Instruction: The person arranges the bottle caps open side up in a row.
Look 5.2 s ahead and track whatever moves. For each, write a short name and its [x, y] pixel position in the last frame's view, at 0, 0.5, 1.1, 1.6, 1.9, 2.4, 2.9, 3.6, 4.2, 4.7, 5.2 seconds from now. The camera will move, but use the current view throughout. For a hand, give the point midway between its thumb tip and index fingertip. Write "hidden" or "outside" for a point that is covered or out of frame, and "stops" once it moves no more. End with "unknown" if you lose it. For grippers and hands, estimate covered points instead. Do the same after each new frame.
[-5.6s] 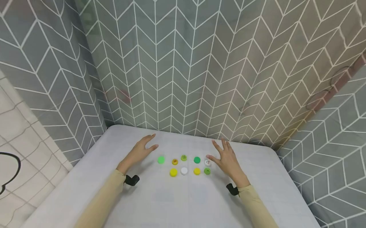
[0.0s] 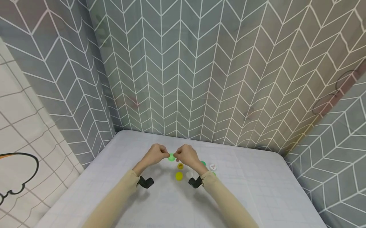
light green bottle cap: [172, 157] [177, 174] [183, 195] [183, 199] stops
left hand: [167, 158] [171, 173] [178, 195] [178, 200] [178, 200] [178, 200] [174, 183] [174, 167] [175, 172] [176, 177] [176, 178]
right hand: [173, 158] [181, 174] [185, 194] [184, 199] [184, 200] [183, 200] [186, 178] [183, 166] [178, 172] [178, 178] [178, 179]

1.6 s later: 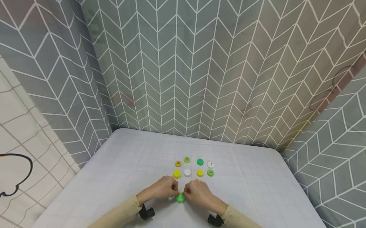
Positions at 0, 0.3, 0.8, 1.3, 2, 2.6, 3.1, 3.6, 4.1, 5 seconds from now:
large yellow bottle cap: [177, 174] [177, 174] [177, 174] [177, 174] [177, 174] [177, 174] [177, 173] [177, 173] [178, 172] [180, 162]
left hand: [176, 198] [176, 199] [176, 198] [172, 181] [172, 165] [173, 171] [174, 175] [174, 177] [175, 175] [178, 164]
right hand: [182, 198] [182, 199] [181, 199] [184, 177] [180, 165] [175, 170] [175, 176] [176, 177] [177, 175] [179, 163]

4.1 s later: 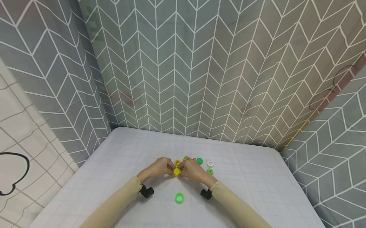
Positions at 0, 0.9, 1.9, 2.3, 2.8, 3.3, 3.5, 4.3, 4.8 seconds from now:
large yellow bottle cap: [177, 172] [179, 161] [183, 157] [186, 158] [190, 166] [191, 180] [191, 186] [189, 199] [189, 199]
left hand: [174, 175] [177, 163] [180, 159] [182, 160] [185, 167] [187, 180] [187, 186] [187, 197] [186, 197]
right hand: [176, 175] [178, 163] [183, 158] [186, 159] [193, 168] [195, 181] [195, 186] [192, 201] [191, 201]

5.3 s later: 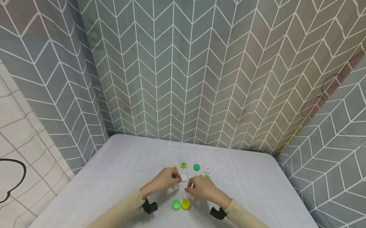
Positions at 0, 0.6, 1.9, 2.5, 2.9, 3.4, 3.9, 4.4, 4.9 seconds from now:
orange bottle cap: [174, 168] [174, 168] [175, 170] [176, 170] [178, 168] [184, 165] [188, 164] [192, 168] [198, 185]
left hand: [180, 182] [171, 168] [172, 173] [173, 173] [175, 170] [182, 167] [186, 167] [190, 170] [195, 186]
right hand: [185, 193] [178, 171] [175, 173] [176, 172] [178, 169] [184, 167] [188, 167] [192, 170] [200, 188]

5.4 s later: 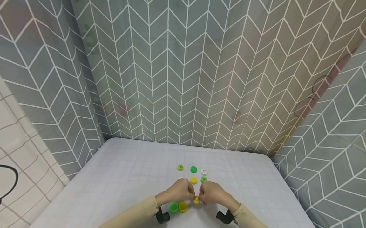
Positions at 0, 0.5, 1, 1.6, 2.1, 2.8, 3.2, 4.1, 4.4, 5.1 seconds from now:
orange bottle cap: [197, 200] [195, 207] [194, 208] [192, 208] stops
left hand: [194, 202] [194, 206] [193, 207] [191, 207] [192, 204] [183, 167] [180, 167] [178, 169] [177, 171] [178, 181]
right hand: [200, 203] [197, 209] [196, 210] [194, 211] [193, 209] [195, 173] [194, 170] [186, 171] [184, 174] [181, 182]

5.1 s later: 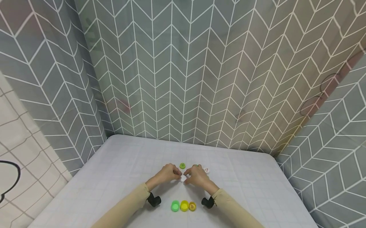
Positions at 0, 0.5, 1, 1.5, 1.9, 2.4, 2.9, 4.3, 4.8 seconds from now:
plain white bottle cap: [183, 179] [183, 178] [185, 176] [186, 171] [185, 169] [185, 167] [186, 171] [202, 186] [203, 202]
left hand: [180, 180] [180, 182] [182, 179] [182, 174] [183, 172] [182, 170] [181, 173] [197, 187] [200, 203]
right hand: [183, 181] [183, 181] [184, 179] [185, 175] [185, 171] [185, 169] [187, 171] [206, 189] [208, 205]

